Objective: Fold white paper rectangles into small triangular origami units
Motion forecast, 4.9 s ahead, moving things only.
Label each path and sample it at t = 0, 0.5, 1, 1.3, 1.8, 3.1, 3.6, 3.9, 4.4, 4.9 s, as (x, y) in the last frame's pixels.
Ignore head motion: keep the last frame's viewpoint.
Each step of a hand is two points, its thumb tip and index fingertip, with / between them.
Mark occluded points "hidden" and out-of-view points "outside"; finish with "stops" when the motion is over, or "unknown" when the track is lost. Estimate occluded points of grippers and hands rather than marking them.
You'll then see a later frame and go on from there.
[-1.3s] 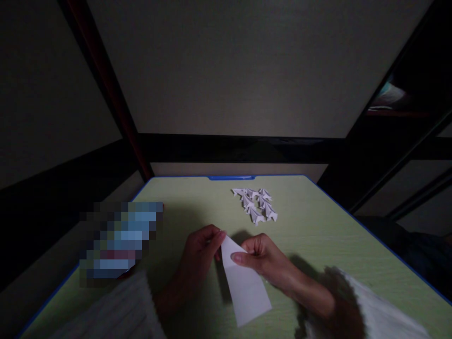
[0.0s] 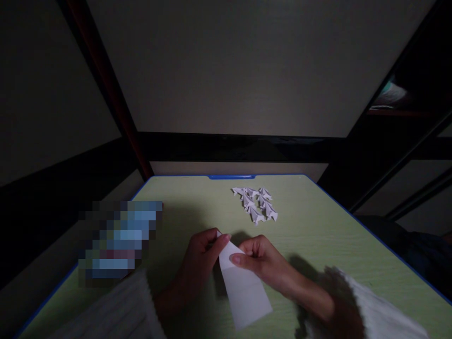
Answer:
white paper sheet: (244, 284) (243, 274) (243, 279) (242, 278) (239, 286) (237, 288) (238, 290) (239, 283) stops
left hand: (230, 237)/(220, 253) (233, 237)/(226, 252) (239, 256)/(236, 270) (241, 256)/(240, 268) (239, 256)/(233, 271) (239, 259)/(234, 274) (239, 262)/(234, 275) (239, 256)/(233, 273) stops
right hand: (230, 256)/(244, 271) (235, 245)/(248, 261) (241, 236)/(248, 252) (241, 238)/(246, 250) (245, 235)/(245, 242) (249, 242)/(249, 237) (251, 241)/(249, 238) (249, 234)/(246, 232) (246, 234)/(245, 233) (245, 233)/(245, 233)

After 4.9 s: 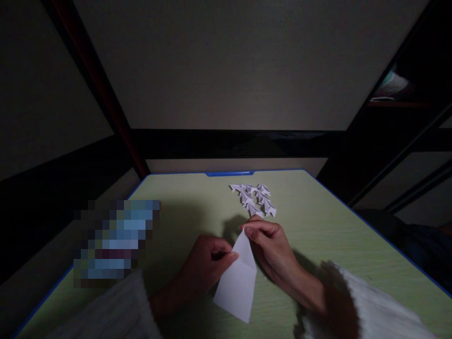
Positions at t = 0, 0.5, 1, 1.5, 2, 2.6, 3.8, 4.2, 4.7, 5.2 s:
white paper sheet: (238, 280) (238, 278) (235, 277) (238, 281) (243, 279) (238, 278) (239, 267) (238, 270) (238, 274) (234, 270)
left hand: (237, 254)/(230, 270) (236, 253)/(230, 266) (235, 251)/(232, 267) (237, 253)/(231, 267) (238, 252)/(232, 268) (236, 248)/(229, 267) (237, 244)/(231, 263) (235, 244)/(225, 263) (235, 247)/(221, 264) (232, 243)/(224, 262)
right hand: (243, 230)/(243, 230) (237, 235)/(238, 238) (239, 232)/(239, 241) (240, 229)/(242, 238) (240, 230)/(246, 243) (237, 229)/(243, 243) (235, 232)/(249, 247) (238, 229)/(243, 239) (241, 225)/(242, 235) (240, 229)/(240, 234)

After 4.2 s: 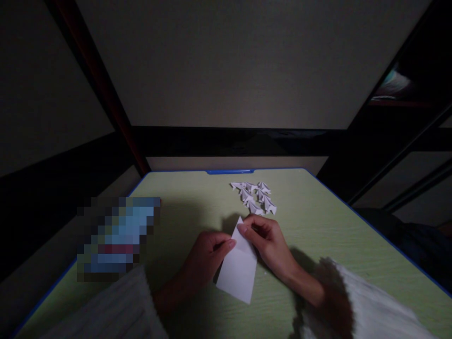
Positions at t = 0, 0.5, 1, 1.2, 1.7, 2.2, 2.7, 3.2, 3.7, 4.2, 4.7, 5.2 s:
white paper sheet: (239, 266) (238, 269) (234, 265) (233, 263) (231, 260) (228, 255) (230, 246) (223, 270) (229, 283) (221, 263) (220, 258) (223, 253)
left hand: (235, 241)/(226, 258) (236, 244)/(222, 260) (233, 240)/(225, 258) (233, 239)/(225, 256) (231, 236)/(223, 254) (227, 232)/(224, 248) (186, 212)/(177, 196) (211, 214)/(217, 222) (232, 236)/(225, 255) (214, 221)/(206, 240) (205, 218)/(197, 239) (215, 221)/(209, 238)
right hand: (239, 226)/(243, 235) (242, 222)/(243, 231) (241, 226)/(241, 230) (240, 224)/(245, 236) (238, 228)/(243, 242) (235, 229)/(244, 246) (240, 225)/(247, 243) (232, 240)/(245, 258) (231, 244)/(240, 258) (235, 246)/(240, 255) (237, 244)/(240, 253) (228, 241)/(239, 249)

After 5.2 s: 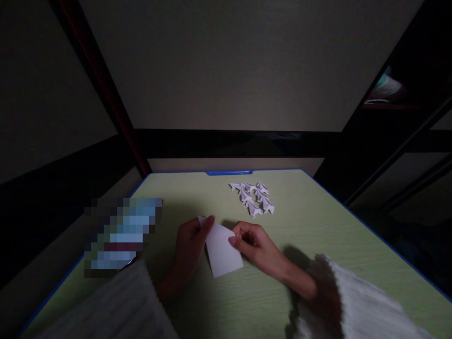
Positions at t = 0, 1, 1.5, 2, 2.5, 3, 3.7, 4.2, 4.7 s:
white paper sheet: (222, 250) (232, 255) (246, 258) (250, 271) (243, 263) (240, 263) (240, 264) (239, 266) (241, 255)
left hand: (215, 219)/(209, 235) (229, 234)/(228, 240) (227, 261)/(237, 239) (230, 252)/(226, 265) (231, 249)/(226, 246) (230, 244)/(224, 241) (231, 245)/(223, 243) (230, 244)/(223, 241) (229, 238)/(228, 241)
right hand: (227, 239)/(237, 246) (231, 231)/(237, 237) (233, 234)/(234, 237) (233, 252)/(231, 241) (230, 248)/(233, 235) (231, 248)/(232, 236) (231, 249)/(232, 238) (231, 250)/(230, 236) (235, 231)/(240, 229)

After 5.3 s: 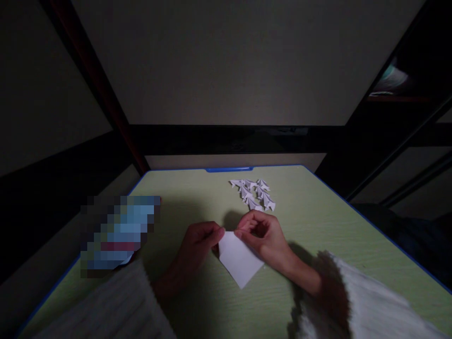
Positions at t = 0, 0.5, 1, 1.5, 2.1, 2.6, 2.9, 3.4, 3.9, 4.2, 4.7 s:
white paper sheet: (239, 258) (239, 250) (240, 278) (239, 281) (248, 243) (230, 257) (228, 250) (239, 248) (238, 263) (233, 259) (234, 250)
left hand: (226, 231)/(221, 247) (227, 231)/(222, 245) (234, 246)/(224, 262) (234, 245)/(223, 258) (216, 227)/(217, 239) (226, 232)/(219, 249) (222, 227)/(214, 244) (228, 234)/(215, 250) (225, 233)/(214, 249) stops
right hand: (234, 235)/(240, 230) (239, 226)/(246, 224) (231, 239)/(239, 254) (232, 238)/(242, 253) (253, 208)/(258, 221) (234, 228)/(242, 242) (235, 227)/(248, 240) (240, 218)/(250, 232) (234, 229)/(242, 242) (231, 232)/(243, 245) (236, 224)/(244, 237)

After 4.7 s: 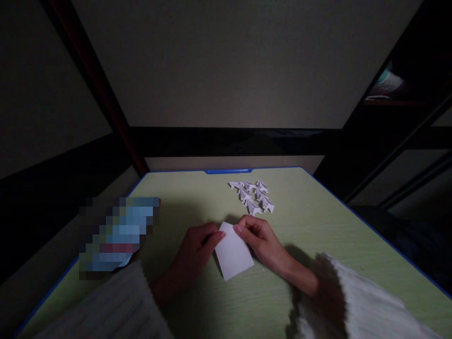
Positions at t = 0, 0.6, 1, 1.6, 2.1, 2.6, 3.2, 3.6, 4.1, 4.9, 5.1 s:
white paper sheet: (232, 251) (232, 227) (233, 245) (235, 240) (228, 243) (228, 244) (225, 245) (229, 250) stops
left hand: (224, 232)/(211, 249) (226, 244)/(221, 253) (227, 234)/(218, 246) (226, 228)/(222, 244) (219, 226)/(218, 234) (216, 220)/(216, 229) (219, 220)/(218, 229) (224, 228)/(227, 236) stops
right hand: (235, 225)/(242, 239) (245, 214)/(250, 211) (236, 226)/(238, 217) (237, 224)/(234, 221) (236, 238)/(219, 230) (237, 242)/(219, 234) (230, 252)/(219, 230) (225, 240)/(234, 254) (223, 245)/(234, 258) (227, 242)/(234, 256) (227, 243)/(235, 258)

